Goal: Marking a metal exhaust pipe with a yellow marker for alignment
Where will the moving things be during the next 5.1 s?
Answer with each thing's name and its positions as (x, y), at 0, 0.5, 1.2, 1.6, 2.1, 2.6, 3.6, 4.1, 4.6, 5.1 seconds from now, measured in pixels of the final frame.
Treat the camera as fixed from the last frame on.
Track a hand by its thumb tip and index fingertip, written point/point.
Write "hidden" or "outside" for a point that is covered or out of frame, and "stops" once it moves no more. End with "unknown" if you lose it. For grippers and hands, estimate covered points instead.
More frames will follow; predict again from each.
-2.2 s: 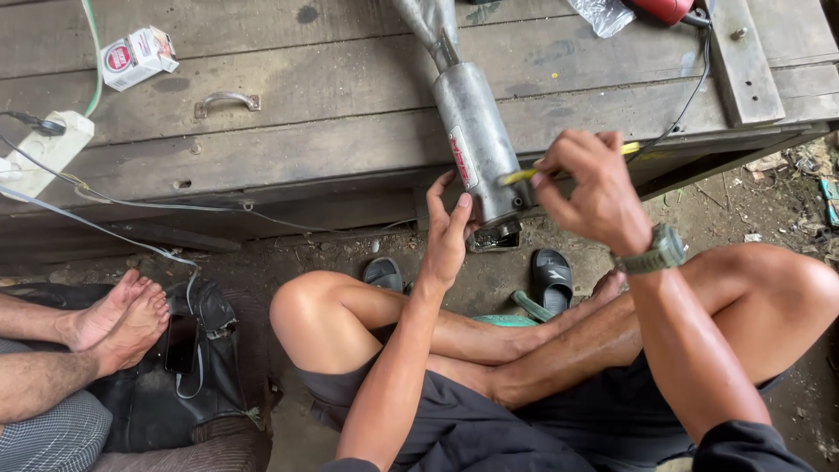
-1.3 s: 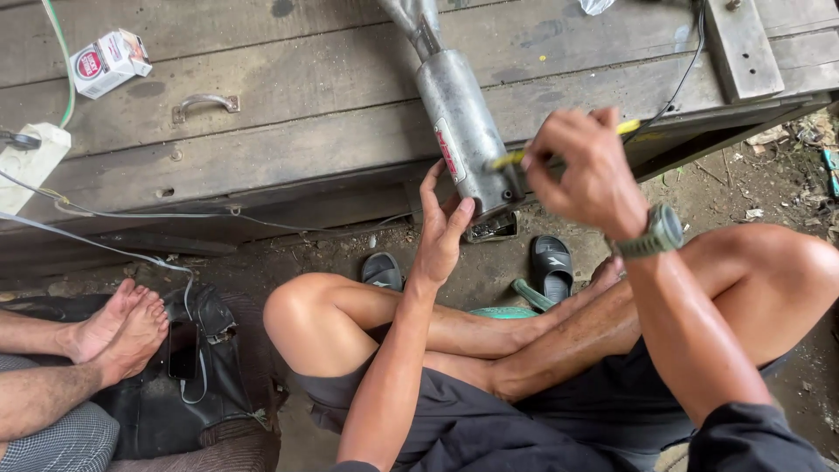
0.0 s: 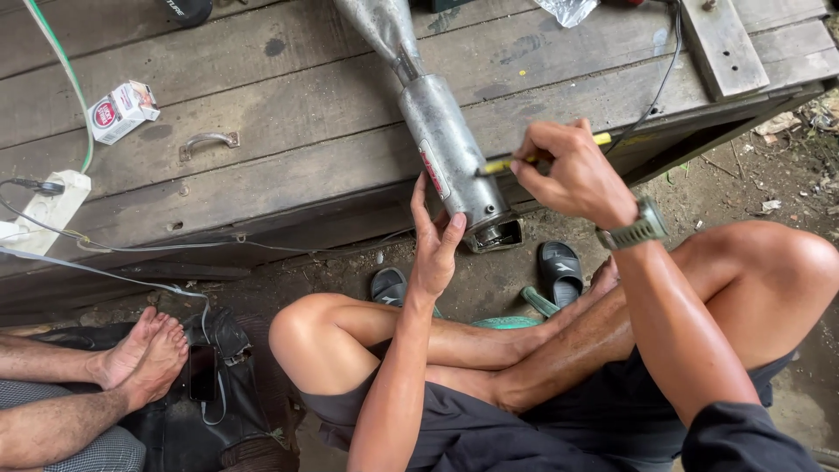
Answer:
yellow-handled wire brush: (541, 153) (534, 148) (518, 147) (538, 139) (518, 147) (534, 142) (533, 143) (532, 138) (519, 156) (528, 141)
right hand: (519, 166)/(521, 163) (519, 159)/(519, 157) (498, 159)/(498, 155) (522, 150)/(523, 148) (501, 159)/(501, 153) (516, 149)/(517, 147) (513, 150)/(513, 148) (508, 147)/(513, 144) (495, 167)/(498, 165) (509, 146)/(511, 146)

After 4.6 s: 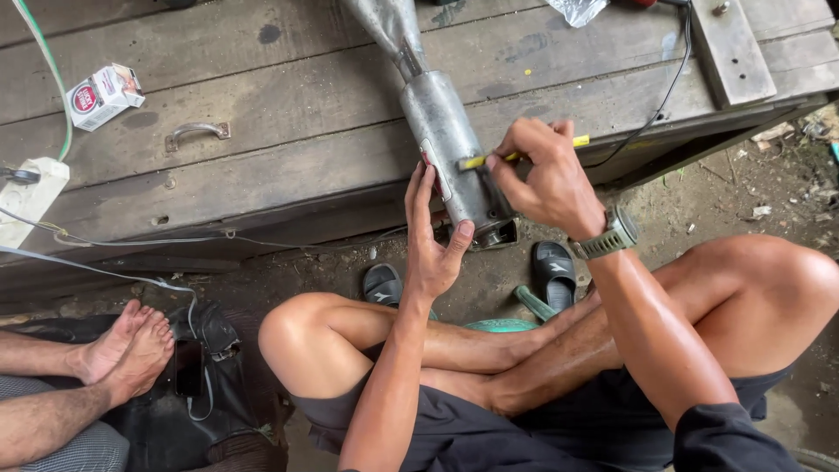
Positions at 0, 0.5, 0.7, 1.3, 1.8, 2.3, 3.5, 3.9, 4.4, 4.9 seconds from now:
yellow-handled wire brush: (522, 153) (532, 138) (534, 134) (534, 143) (528, 183) (525, 187) (518, 180) (535, 157) (524, 181) (530, 181)
left hand: (475, 221)/(432, 164) (473, 219)/(428, 159) (476, 223)/(429, 162) (488, 241)/(430, 165) (495, 242)/(457, 169) (491, 240)/(456, 171) (490, 239)/(450, 168) (488, 240)/(437, 164) (490, 236)/(430, 160) (489, 234)/(428, 160)
right hand: (496, 164)/(500, 162) (512, 142)/(513, 142) (511, 138)/(515, 137) (506, 146)/(519, 151) (502, 231)/(506, 185) (498, 231)/(505, 198) (497, 230)/(500, 189) (536, 162)/(541, 152) (504, 189)/(515, 186) (500, 198)/(513, 191)

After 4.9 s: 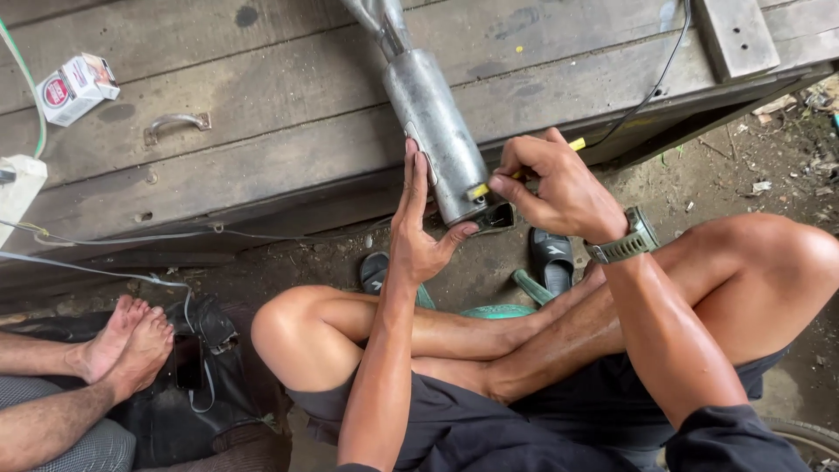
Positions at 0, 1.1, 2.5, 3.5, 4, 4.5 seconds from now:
yellow-handled wire brush: (524, 170) (548, 145) (550, 124) (520, 120) (544, 120) (543, 102)
right hand: (494, 188)/(507, 181) (497, 164)/(517, 155) (499, 138)/(519, 132) (468, 150)/(489, 145) (495, 142)/(517, 137) (500, 109)/(519, 108)

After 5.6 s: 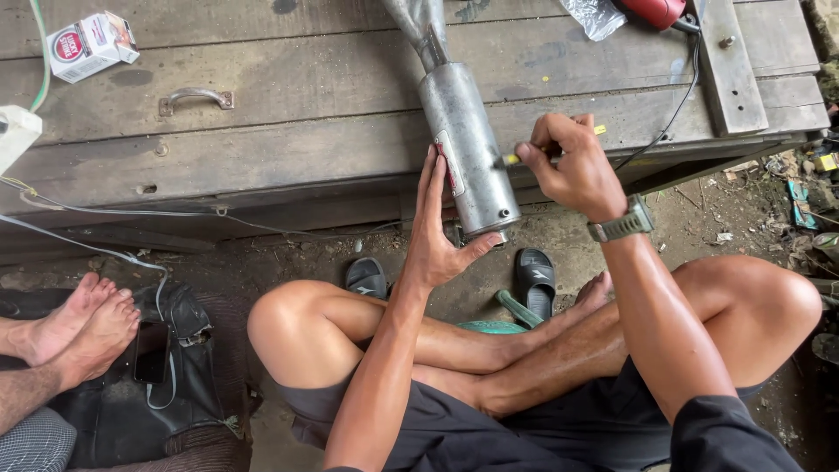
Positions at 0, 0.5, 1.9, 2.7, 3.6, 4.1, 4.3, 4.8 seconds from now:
yellow-handled wire brush: (549, 147) (543, 130) (542, 135) (546, 150) (541, 142) (549, 137) (543, 138) (538, 143)
right hand: (522, 150)/(536, 154) (511, 125)/(528, 132) (511, 131)/(526, 142) (515, 158)/(535, 162) (506, 135)/(524, 143) (518, 139)/(532, 142) (511, 139)/(526, 140) (498, 148)/(519, 148)

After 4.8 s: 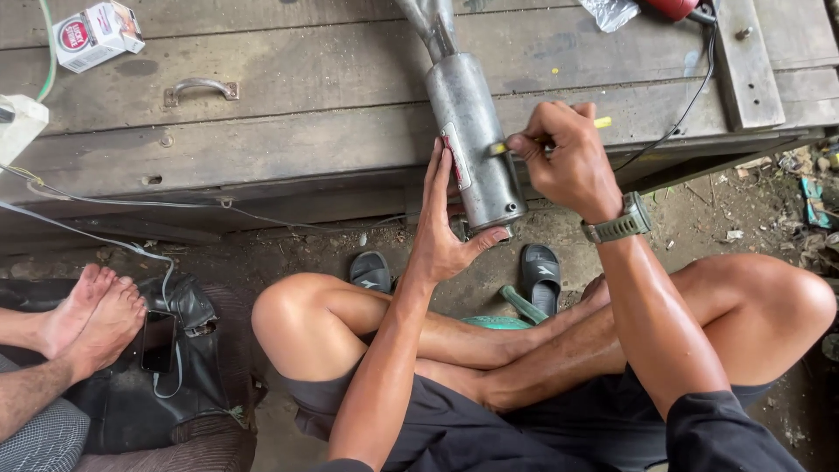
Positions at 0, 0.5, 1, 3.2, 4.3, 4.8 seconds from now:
yellow-handled wire brush: (548, 136) (559, 130) (551, 135) (571, 150) stops
right hand: (507, 141)/(529, 141) (524, 129)/(543, 131) (517, 135)/(534, 139) unknown

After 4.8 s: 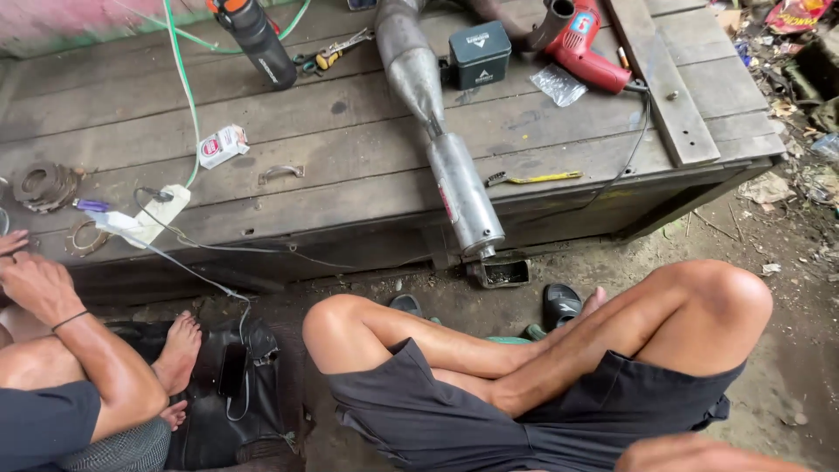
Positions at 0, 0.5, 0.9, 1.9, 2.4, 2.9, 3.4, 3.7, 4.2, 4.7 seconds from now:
yellow-handled wire brush: (535, 178) (535, 178) (535, 178) (524, 179) (518, 193) (500, 209) (519, 183) (518, 187) (510, 205) (520, 185)
silver metal exhaust pipe: (443, 138) (443, 138) (443, 138) (435, 159) stops
right hand: outside (677, 383)/(692, 341) (614, 357)/(620, 318) (514, 178)/(516, 173) (496, 190)/(501, 191) (467, 213)/(475, 213) (490, 182)/(499, 183) (489, 185)/(495, 187) (480, 206)/(487, 207) (490, 181)/(498, 183)

